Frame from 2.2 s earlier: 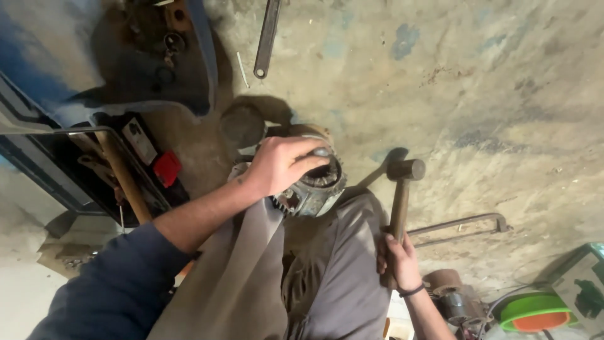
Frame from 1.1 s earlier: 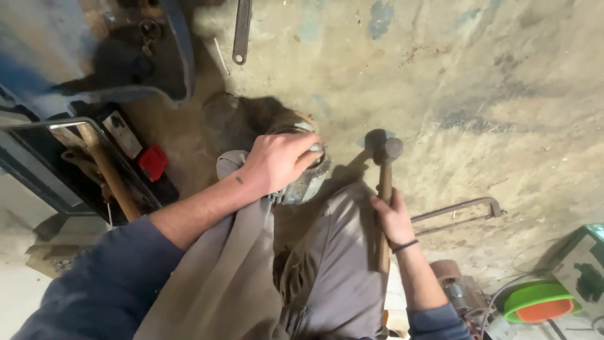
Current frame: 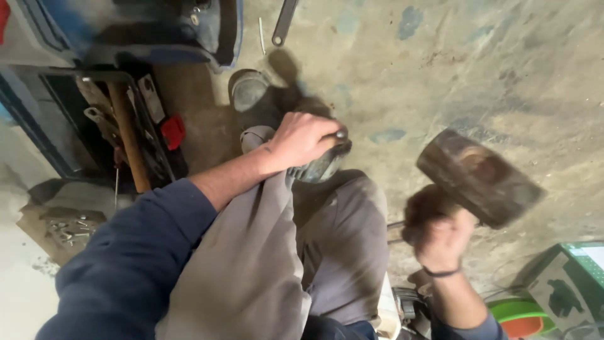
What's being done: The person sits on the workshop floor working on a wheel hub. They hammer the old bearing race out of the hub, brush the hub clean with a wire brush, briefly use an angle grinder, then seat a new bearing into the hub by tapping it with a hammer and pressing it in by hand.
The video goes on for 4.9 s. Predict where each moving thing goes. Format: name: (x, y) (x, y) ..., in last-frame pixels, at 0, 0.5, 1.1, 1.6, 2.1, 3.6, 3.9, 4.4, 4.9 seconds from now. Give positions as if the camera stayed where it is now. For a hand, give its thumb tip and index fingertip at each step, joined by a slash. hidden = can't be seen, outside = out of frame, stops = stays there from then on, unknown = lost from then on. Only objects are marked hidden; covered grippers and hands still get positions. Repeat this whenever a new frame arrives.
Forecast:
wooden-handled club hammer: (460, 194) (474, 187) (392, 174) (419, 173) (417, 170) (386, 179) (363, 177) (372, 172) (371, 174)
steel chisel punch: (338, 135) (338, 135) (337, 134) (296, 104) (329, 130) (331, 139) (330, 142) (328, 145) hidden
left hand: (338, 140)/(341, 134) (339, 142)/(341, 136) (341, 142)/(342, 135) (306, 110)/(311, 101) (332, 136)/(340, 126) (334, 142)/(336, 137) (329, 149)/(336, 140) (334, 152)/(338, 145) (337, 153)/(338, 146)
right hand: (428, 209)/(410, 196) (435, 204)/(419, 196) (390, 184)/(384, 190) (418, 177)/(408, 186) (411, 175)/(412, 188) (387, 187)/(387, 190) (365, 192)/(369, 183) (383, 194)/(386, 192) (388, 193)/(391, 193)

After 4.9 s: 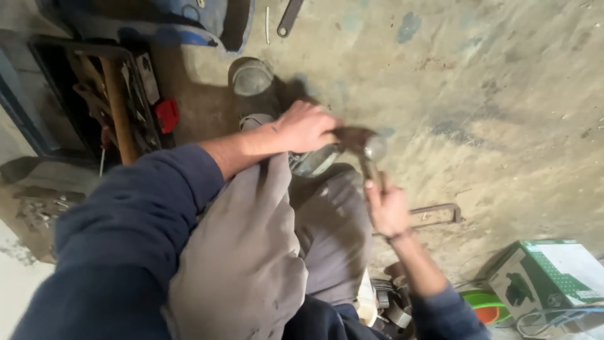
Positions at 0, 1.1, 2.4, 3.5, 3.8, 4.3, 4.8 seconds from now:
wooden-handled club hammer: (368, 166) (373, 174) (546, 223) (468, 221) (403, 188) (426, 149) (429, 152)
steel chisel punch: hidden (341, 130) (340, 139) (337, 137) (330, 133) (346, 114) (296, 73)
left hand: (340, 139)/(341, 134) (340, 141)/(337, 135) (337, 145)/(334, 139) (333, 145)/(334, 140) (326, 139)/(326, 133) (347, 118)/(341, 113) (304, 90)/(300, 78)
right hand: (384, 186)/(385, 188) (381, 196)/(377, 199) (432, 208)/(435, 207) (405, 202)/(390, 189) (386, 203)/(376, 195) (403, 166)/(390, 171) (413, 168)/(395, 177)

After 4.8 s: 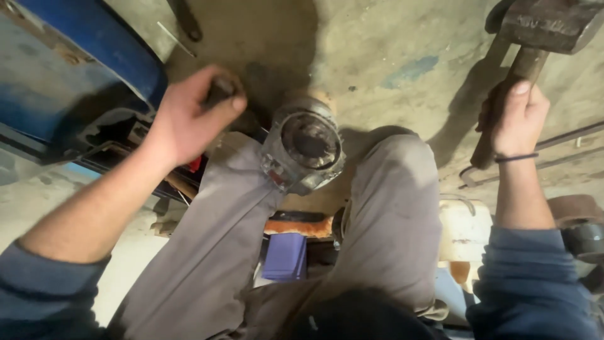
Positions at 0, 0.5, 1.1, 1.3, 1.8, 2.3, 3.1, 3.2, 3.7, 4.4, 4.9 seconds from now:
wooden-handled club hammer: (527, 68) (496, 74) (496, 74) (496, 74) (496, 74) (496, 74) (516, 70) (503, 96) (309, 235) (422, 311) (481, 324)
steel chisel punch: (223, 92) (258, 128) (250, 128) (241, 131) (245, 109) (283, 129) (298, 137) (299, 134) (302, 137) (307, 142) (313, 140)
grey finned metal hub housing: (303, 148) (296, 157) (293, 144) (291, 135) (299, 137) (299, 150) stops
left hand: (243, 107)/(236, 89) (276, 136)/(265, 118) (266, 137)/(260, 111) (261, 139)/(253, 113) (257, 121)/(259, 106) (296, 139)/(303, 125) (306, 147)/(309, 134) (306, 148)/(308, 135) (306, 147)/(304, 134) (309, 153)/(313, 139) (310, 153)/(315, 140)
right hand: (525, 80)/(498, 101) (424, 134)/(460, 107) (297, 171)/(329, 129) (306, 156)/(334, 114) (315, 168)/(340, 116) (481, 108)/(501, 95) (487, 91)/(506, 69) (477, 109)/(495, 90) (373, 205)/(379, 170) (419, 231)/(458, 204) (438, 233)/(488, 204)

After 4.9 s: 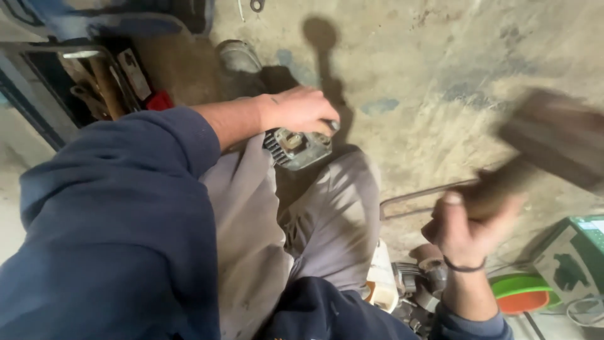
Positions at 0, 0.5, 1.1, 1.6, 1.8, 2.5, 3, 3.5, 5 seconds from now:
wooden-handled club hammer: (519, 170) (506, 177) (499, 194) (399, 140) (422, 123) (427, 108) (427, 108) (427, 108) (423, 97)
steel chisel punch: (332, 125) (331, 128) (331, 128) (341, 108) (311, 80) (289, 113) (260, 114) (274, 86) (314, 102)
grey finned metal hub housing: (300, 142) (300, 142) (300, 142) (300, 142) (300, 142) (288, 150) (293, 141) (295, 139) (292, 134)
left hand: (328, 134)/(331, 127) (326, 136)/(331, 128) (325, 138)/(330, 131) (343, 127)/(343, 120) (324, 101)/(317, 90) (306, 128)/(292, 109) (280, 134)/(263, 112) (287, 101)/(278, 88) (321, 110)/(314, 98)
right hand: (436, 189)/(467, 170) (430, 197)/(452, 181) (426, 203)/(450, 187) (382, 168)/(385, 163) (400, 148)/(402, 141) (305, 173)/(319, 157) (328, 139)/(335, 127) (337, 130)/(334, 116) (404, 119)/(433, 106)

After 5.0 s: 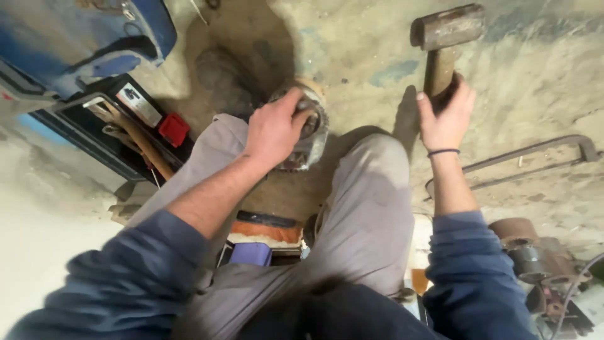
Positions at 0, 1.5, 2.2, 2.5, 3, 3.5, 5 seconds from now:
wooden-handled club hammer: (442, 64) (360, 131) (405, 126) (401, 125) (405, 126) (399, 124) (380, 110)
steel chisel punch: (304, 104) (310, 106) (247, 96) (220, 122) (267, 119) (290, 121) (285, 125)
left hand: (312, 110)/(303, 99) (313, 114)/(308, 103) (258, 104)/(265, 94) (235, 130)/(245, 119) (274, 126)/(274, 113) (295, 137)/(273, 127) (288, 132)/(295, 123)
right hand: (423, 94)/(458, 72) (354, 158)/(368, 131) (393, 143)/(406, 131) (390, 142)/(404, 134) (393, 140)/(407, 134) (387, 136)/(400, 133) (371, 127)/(385, 115)

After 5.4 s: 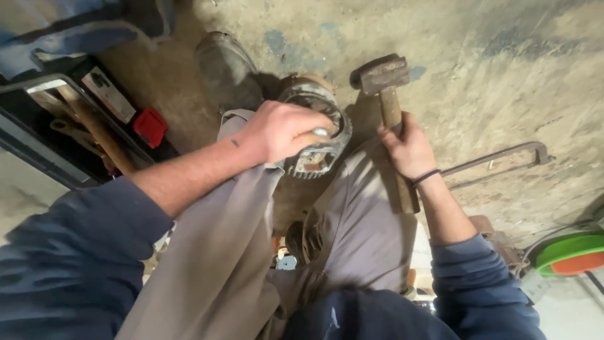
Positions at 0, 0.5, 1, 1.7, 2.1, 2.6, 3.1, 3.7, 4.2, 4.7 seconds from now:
wooden-handled club hammer: (392, 110) (370, 166) (372, 166) (401, 163) (382, 179) (414, 163) (424, 154) (552, 163) (441, 173) (449, 134)
steel chisel punch: (319, 132) hidden hidden (327, 127) (337, 128) (343, 134) (338, 132) (335, 140) (328, 153) (203, 166)
left hand: (321, 138)/(328, 128) (320, 139)/(326, 124) (325, 139)/(332, 130) (329, 140)/(332, 130) (337, 136)/(338, 125) (341, 140)/(341, 126) (338, 148)/(334, 133) (334, 154)/(331, 138) (326, 164)/(327, 152) (225, 183)/(227, 168)
right hand: (383, 130)/(394, 117) (368, 189)/(379, 162) (387, 184)/(386, 176) (403, 184)/(402, 175) (386, 196)/(386, 192) (421, 170)/(416, 179) (434, 163)/(427, 177) (450, 175)/(454, 181) (443, 189)/(419, 187) (454, 140)/(429, 148)

